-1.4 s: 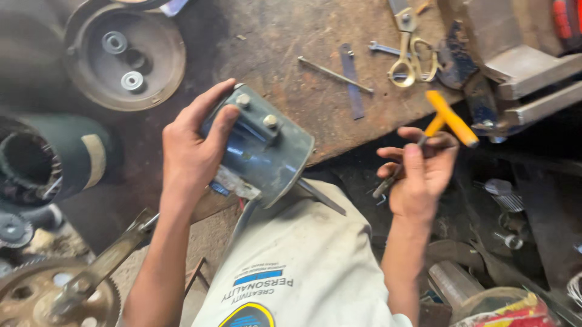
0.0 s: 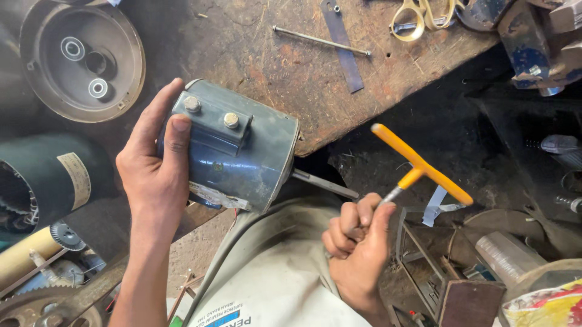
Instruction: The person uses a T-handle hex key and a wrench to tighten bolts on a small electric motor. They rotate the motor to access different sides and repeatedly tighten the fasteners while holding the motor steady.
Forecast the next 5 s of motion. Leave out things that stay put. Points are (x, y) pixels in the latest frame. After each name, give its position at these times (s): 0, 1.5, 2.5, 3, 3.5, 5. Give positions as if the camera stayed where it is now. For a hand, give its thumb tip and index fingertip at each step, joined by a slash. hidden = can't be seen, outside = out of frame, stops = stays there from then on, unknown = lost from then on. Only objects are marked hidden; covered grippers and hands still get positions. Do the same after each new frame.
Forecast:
small blue-grey electric motor: (232, 147) (232, 147) (222, 153) (218, 141) (215, 139) (174, 169)
yellow T-handle hex key: (409, 179) (376, 172) (408, 152) (377, 162) (305, 170) (233, 77)
left hand: (185, 117)/(172, 86) (179, 119)/(158, 88) (168, 124)/(157, 93) (162, 115)/(153, 85) (154, 126)/(148, 94) (132, 130)/(147, 118)
right hand: (383, 205)/(354, 225) (380, 204)/(352, 223) (394, 185)/(365, 205) (371, 194)/(346, 219) (320, 198)/(306, 220) outside

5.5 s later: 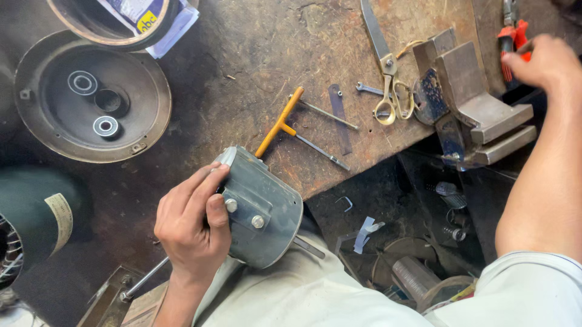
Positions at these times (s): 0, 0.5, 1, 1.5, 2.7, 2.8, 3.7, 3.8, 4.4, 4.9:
small blue-grey electric motor: (253, 209) (260, 209) (247, 210) (233, 211) (249, 211) (250, 210) (250, 206) (249, 206) (247, 202) (248, 192)
small silver open-end wrench: (374, 91) (374, 91) (359, 79) (367, 73) hidden hidden (237, 170) (231, 173) (204, 175) (223, 155)
left hand: (218, 189)/(221, 170) (216, 187)/(213, 168) (200, 190)/(200, 162) (188, 187)/(180, 163) (212, 187)/(200, 162) (215, 186)/(201, 161) (218, 188)/(198, 161) (218, 187)/(197, 161) (218, 183)/(194, 153) (223, 164)/(213, 124)
right hand: (505, 54)/(534, 41) (502, 34)/(521, 23) (356, 81)/(361, 73) (368, 77)/(376, 71) (246, 168)/(212, 162) (253, 167)/(217, 162) (268, 167)/(233, 152) (263, 166)/(229, 157) (246, 161)/(220, 156) (257, 136)/(233, 142)

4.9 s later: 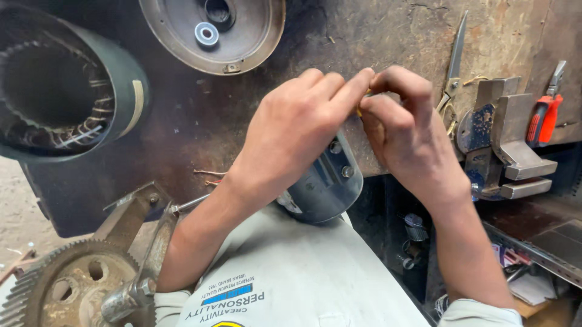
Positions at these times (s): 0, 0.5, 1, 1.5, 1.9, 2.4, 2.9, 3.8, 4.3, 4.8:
yellow T-handle hex key: (362, 109) (359, 114) (371, 106) (430, 133) (417, 141) (346, 175) (360, 102) (431, 130) (519, 159) (364, 171)
small silver open-end wrench: (321, 108) (322, 104) (322, 104) (314, 92) (307, 82) (298, 69) hidden hidden (416, 219) (256, 265)
left hand: (337, 115)/(361, 72) (329, 86)/(334, 77) (337, 72)/(343, 72) (313, 79)/(315, 77) (305, 71)/(312, 74) (294, 56)/(305, 56) (280, 81)/(290, 78) (287, 67)/(288, 54) (322, 143)/(310, 140) (248, 213)/(230, 209)
right hand: (370, 105)/(382, 97) (360, 117)/(364, 102) (373, 131)/(383, 118) (419, 156)/(406, 145) (399, 156)/(392, 159) (343, 179)/(334, 173) (358, 114)/(354, 107) (413, 118)/(396, 119) (490, 175)/(478, 150) (349, 197)/(325, 168)

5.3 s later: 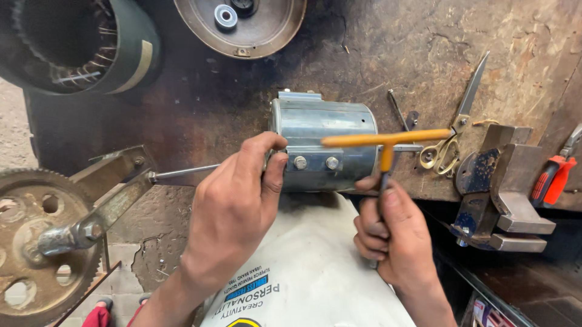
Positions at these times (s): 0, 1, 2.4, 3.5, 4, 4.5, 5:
small blue-grey electric motor: (323, 145) (323, 145) (323, 145) (335, 157) (315, 167) (324, 157) (324, 157)
yellow T-handle hex key: (387, 158) (395, 142) (315, 154) (472, 86) stops
small silver open-end wrench: (264, 158) (261, 141) (271, 134) (234, 153) (126, 138) (429, 58) (408, 104)
left hand: (285, 158)/(275, 140) (278, 137)/(267, 133) (254, 136)/(245, 131) (178, 221)/(163, 203) (281, 216)/(262, 173) (249, 246)/(270, 217) (403, 145)/(413, 129)
right hand: (392, 193)/(362, 185) (366, 192)/(347, 195) (323, 204)/(310, 214) (260, 171)/(256, 147) (130, 149)/(151, 154) (426, 71)/(422, 60) (386, 182)/(381, 162)

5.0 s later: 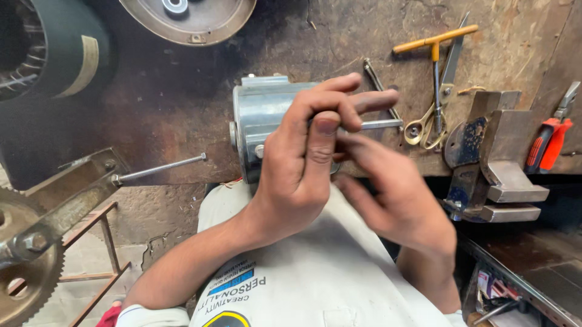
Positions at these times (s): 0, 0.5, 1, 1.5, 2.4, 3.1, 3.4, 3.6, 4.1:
small blue-grey electric motor: (277, 129) (299, 136) (297, 124) (302, 135) (330, 107) (318, 106) (332, 86) (326, 90) (324, 74)
small silver open-end wrench: (367, 94) (369, 133) (376, 130) (365, 148) hidden hidden (366, 141) (367, 144) (365, 159)
left hand: (342, 125)/(359, 108) (268, 193)/(230, 149) (260, 173)/(225, 125) (271, 138)/(242, 125) (297, 151)/(266, 72) (287, 157)/(272, 70) (314, 128)/(307, 38) (312, 128)/(300, 43) (314, 113)/(264, 63)
right hand: (352, 170)/(346, 149) (366, 125)/(368, 118) (365, 124)/(362, 117) (349, 147)/(338, 148) (342, 165)/(346, 154) (326, 155)/(324, 159) (336, 144)/(333, 158) (346, 140)/(337, 153) (356, 173)/(347, 168)

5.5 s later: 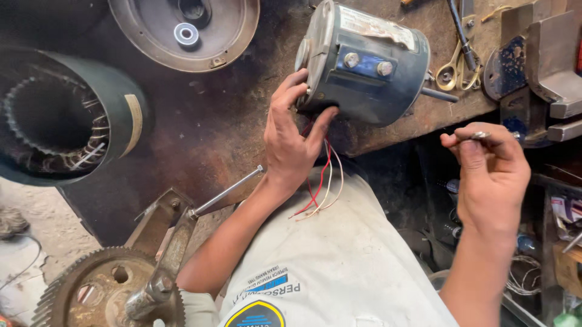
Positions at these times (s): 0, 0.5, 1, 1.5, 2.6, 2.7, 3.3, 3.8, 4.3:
small blue-grey electric motor: (366, 65) (362, 86) (358, 86) (365, 68) (337, 61) (342, 62) (365, 70) stops
yellow T-handle hex key: (457, 23) (457, 23) (457, 23) (457, 23) (534, 7) (544, 5) (442, 176) (450, 171) (449, 166)
small silver open-end wrench: (473, 136) (454, 131) (422, 108) (461, 134) (467, 61) stops
left hand: (332, 112)/(298, 86) (327, 115)/(302, 97) (328, 114)/(302, 98) (329, 107)/(304, 90) (368, 123)/(299, 88) (367, 122)/(306, 83) (369, 142)/(351, 72) (372, 146)/(341, 73) (374, 145)/(344, 73)
right hand: (459, 139)/(461, 133) (451, 128)/(460, 128) (436, 83)/(440, 97) (468, 127)/(453, 136) unknown

